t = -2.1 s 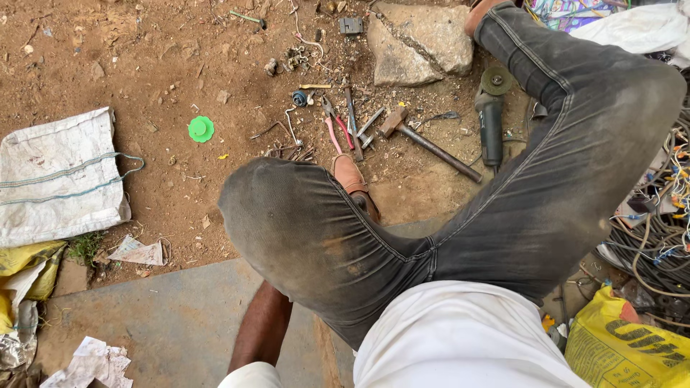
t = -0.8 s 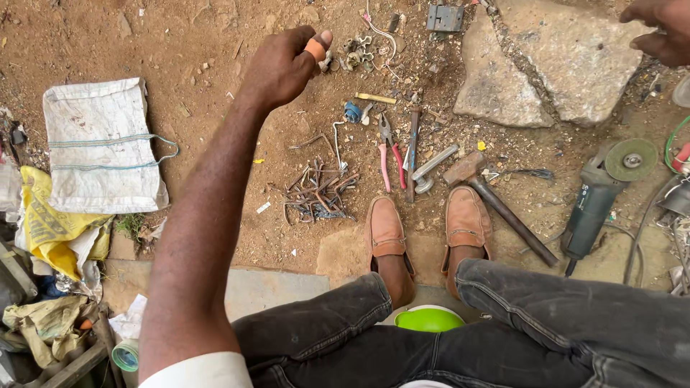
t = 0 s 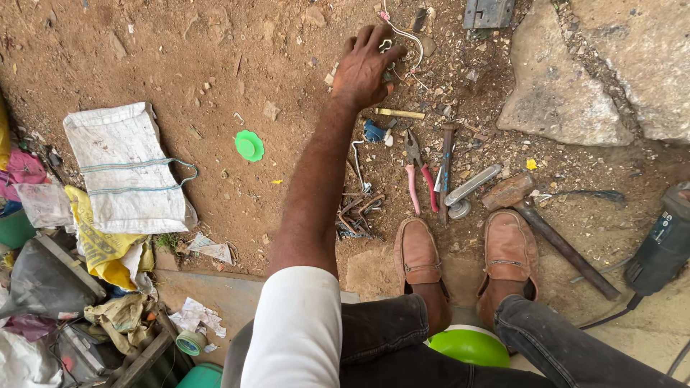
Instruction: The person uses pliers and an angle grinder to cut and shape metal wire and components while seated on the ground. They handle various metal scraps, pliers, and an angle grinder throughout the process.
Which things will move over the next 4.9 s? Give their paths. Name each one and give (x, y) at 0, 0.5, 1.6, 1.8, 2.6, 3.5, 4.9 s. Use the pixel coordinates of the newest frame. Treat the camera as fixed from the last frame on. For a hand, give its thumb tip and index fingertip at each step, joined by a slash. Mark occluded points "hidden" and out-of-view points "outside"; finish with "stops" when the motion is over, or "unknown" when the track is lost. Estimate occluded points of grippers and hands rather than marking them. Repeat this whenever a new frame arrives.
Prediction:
flat narrow metal strip: (400, 113) (400, 113) (402, 111) (366, 107) (338, 140) (352, 123) (352, 123)
dark green angle grinder: (662, 246) (666, 244) (672, 235) stops
left hand: (388, 86)/(404, 49) (374, 69)/(377, 57) (388, 115)/(383, 108) (354, 111)/(355, 109) (341, 160)/(329, 167) (333, 62)/(338, 27) (316, 94)/(312, 68)
right hand: (646, 195)/(637, 168) (656, 207)/(655, 182) (569, 254)/(569, 228) (558, 248)/(559, 221) (529, 253)/(519, 231) (538, 268)/(537, 245) (538, 259)/(537, 238)

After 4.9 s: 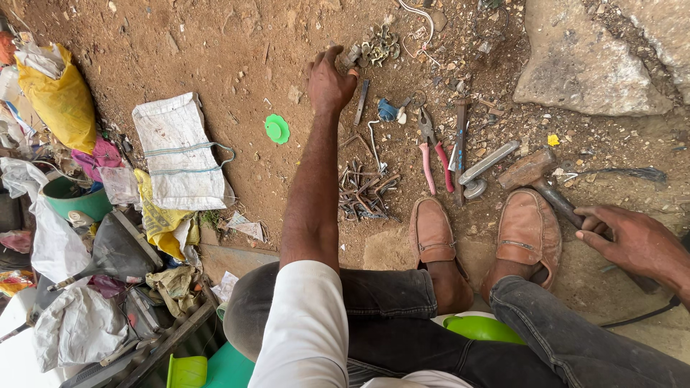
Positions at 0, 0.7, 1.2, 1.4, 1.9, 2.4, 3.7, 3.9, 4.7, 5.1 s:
dark grey metal hinge: outside outside outside outside outside (468, 16) outside outside outside outside
small chunky grey metal fitting: (350, 57) (363, 78) stops
left hand: (341, 71)/(336, 45) (328, 113)/(329, 103) (404, 19)/outside outside outside (459, 44)/(457, 20) (641, 292)/outside outside (539, 337)/(493, 237) (505, 307)/(474, 234)
right hand: (582, 239)/(583, 216) (567, 226)/(580, 209) (582, 229)/(596, 209) (593, 232)/(604, 216) (601, 233)/(612, 216) (593, 224)/(609, 208) (657, 260)/(689, 230) outside outside outside

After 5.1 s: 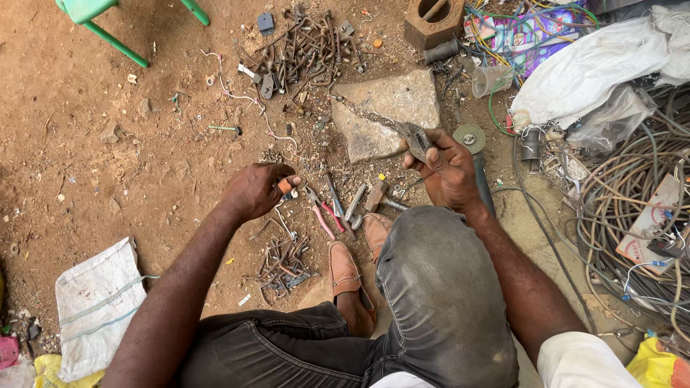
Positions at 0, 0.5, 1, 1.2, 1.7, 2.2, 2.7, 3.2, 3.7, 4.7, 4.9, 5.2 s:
dark grey metal hinge: (417, 142) (430, 144) outside outside hidden hidden hidden hidden hidden hidden hidden hidden
left hand: (301, 179)/(293, 177) (300, 180)/(295, 169) (295, 177)/(295, 161) (291, 167)/(290, 151) (301, 126)/(293, 107) (300, 89)/(287, 74) (288, 203)/(289, 206) (338, 269)/(339, 273) (356, 284)/(356, 287) (339, 244)/(342, 241) (306, 189)/(307, 187) (286, 157)/(290, 142)
right hand: (433, 150)/(417, 135) (450, 156)/(440, 128) outside outside (619, 217)/(631, 203) (498, 157)/(502, 150) (490, 140)/(491, 138) (461, 152)/(466, 150) (436, 164)/(442, 162) (416, 213)/(418, 209) (422, 222)/(427, 218) (420, 236)/(424, 232)

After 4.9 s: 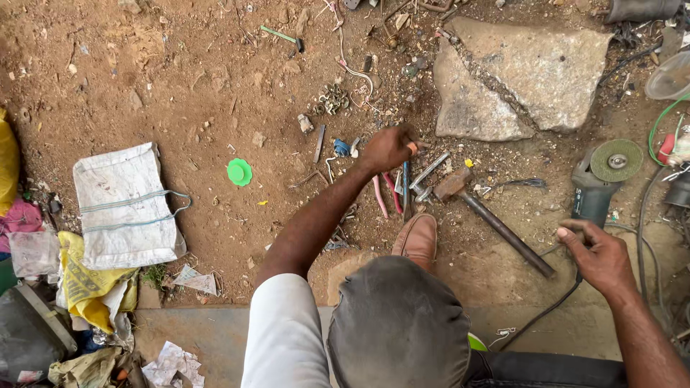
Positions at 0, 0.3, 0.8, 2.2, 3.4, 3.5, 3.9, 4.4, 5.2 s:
small chunky grey metal fitting: (305, 123) (305, 123) (305, 123) (305, 123) (305, 123) (305, 123) (305, 123) (305, 123) (291, 125)
rusty bent clamp with bolt: (391, 39) (395, 58) (400, 89) (423, 127) stops
small thin metal scrap: hidden hidden hidden hidden outside (390, 22) (406, 99) (369, 98) hidden
left hand: (413, 148)/(413, 143) (389, 90)/(399, 67) (397, 103)/(396, 102) (401, 20)/outside (389, 16)/outside (388, 39)/(392, 17) (408, 95)/(409, 91) (367, 104)/(368, 93) (294, 123)/(292, 111)
right hand: (560, 235)/(563, 226) (545, 244)/(548, 235) (526, 233)/(529, 220) (522, 244)/(527, 233) (514, 235)/(517, 225) (510, 233)/(514, 222) (502, 233)/(507, 222) stops

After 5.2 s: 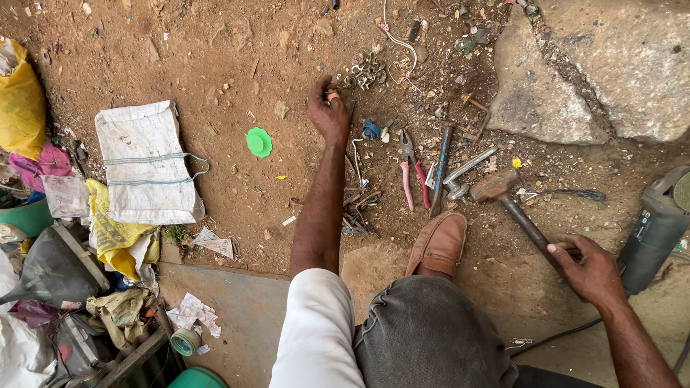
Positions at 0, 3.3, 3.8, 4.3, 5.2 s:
small chunky grey metal fitting: (329, 95) (348, 90) stops
short brass pin: hidden hidden hidden (484, 29) (510, 126)
left hand: (332, 92)/(331, 78) outside outside (480, 31)/(486, 19) (502, 130)/(506, 119)
right hand: (550, 250)/(561, 238) (583, 246)/(584, 236) (582, 244)/(584, 235) (589, 249)/(595, 238) (539, 163)/(551, 144)

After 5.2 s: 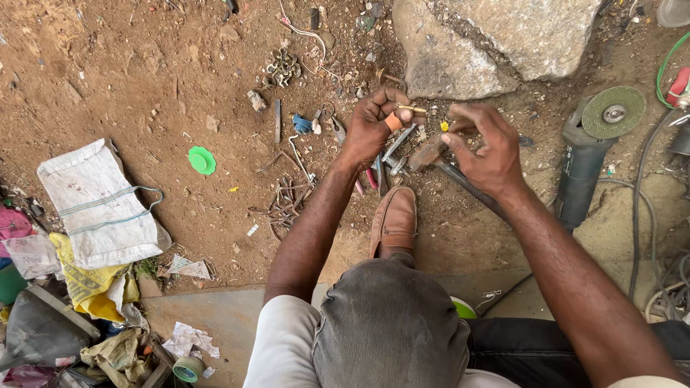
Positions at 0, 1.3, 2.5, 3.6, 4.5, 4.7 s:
short brass pin: (412, 109) (416, 134) hidden hidden hidden (357, 156)
left hand: (406, 114)/(407, 103) (406, 133)/(414, 123) (326, 109)/(320, 102) (332, 120)/(329, 116) (353, 172)/(350, 167) (354, 164)/(351, 165)
right hand: (444, 139)/(450, 119) (422, 133)/(420, 118) (418, 170)/(419, 157) (419, 185)/(420, 172) (387, 188)/(390, 173) (389, 190)/(391, 176)

